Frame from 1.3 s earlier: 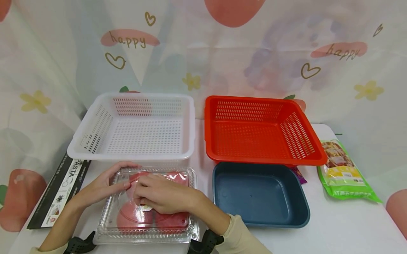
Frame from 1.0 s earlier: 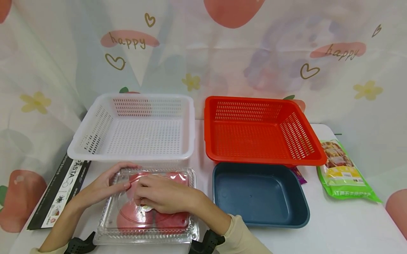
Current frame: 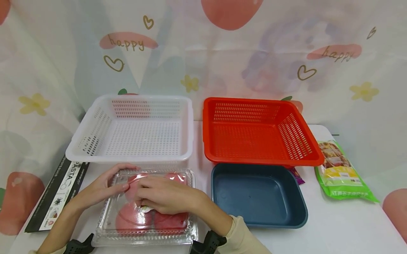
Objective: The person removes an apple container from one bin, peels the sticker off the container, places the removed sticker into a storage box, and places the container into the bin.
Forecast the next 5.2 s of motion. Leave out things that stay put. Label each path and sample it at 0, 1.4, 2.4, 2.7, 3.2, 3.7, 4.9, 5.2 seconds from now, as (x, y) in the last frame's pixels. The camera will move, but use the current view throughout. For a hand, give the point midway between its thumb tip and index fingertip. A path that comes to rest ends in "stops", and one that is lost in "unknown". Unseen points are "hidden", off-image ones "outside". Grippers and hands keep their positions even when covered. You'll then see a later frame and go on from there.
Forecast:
white and red sticker: (146, 209) (149, 207) (152, 206) (154, 205) (157, 203) (158, 202) (160, 199) (161, 199)
right hand: (148, 204) (152, 203) (154, 201) (155, 201) (160, 201) (161, 199) (164, 196) (164, 195)

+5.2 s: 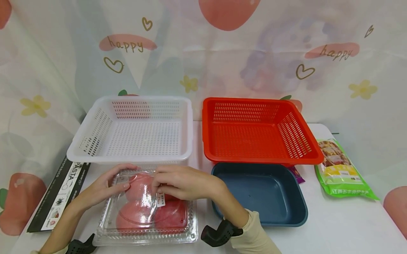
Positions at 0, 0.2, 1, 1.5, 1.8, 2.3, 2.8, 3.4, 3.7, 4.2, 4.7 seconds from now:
white and red sticker: (160, 198) (161, 198) (161, 198) (161, 196) (161, 195) (167, 190) (165, 179) (195, 171) (206, 174) (227, 179) (239, 190)
right hand: (164, 194) (165, 194) (163, 194) (165, 192) (165, 190) (167, 182) (173, 173) (212, 169) (226, 170) (245, 175) (253, 185)

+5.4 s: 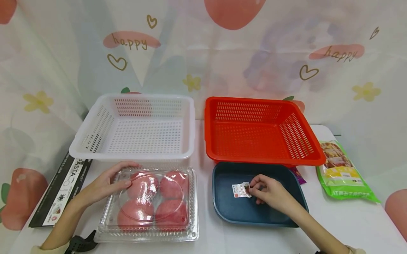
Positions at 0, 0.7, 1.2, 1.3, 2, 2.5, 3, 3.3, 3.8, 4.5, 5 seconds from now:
clear plastic container of apples: (149, 202) (149, 202) (149, 202) (149, 202) (149, 207) (146, 211) (143, 206) (142, 191) (141, 163) (137, 119) (140, 124)
left hand: (142, 173) (142, 173) (143, 172) (141, 171) (124, 183) (116, 188) (106, 180) (100, 166) (104, 140) (112, 96) (123, 103)
right hand: (256, 188) (251, 176) (201, 178) (197, 178) (191, 181) (190, 182) (193, 175) (193, 161) (190, 135) (179, 101) (178, 110)

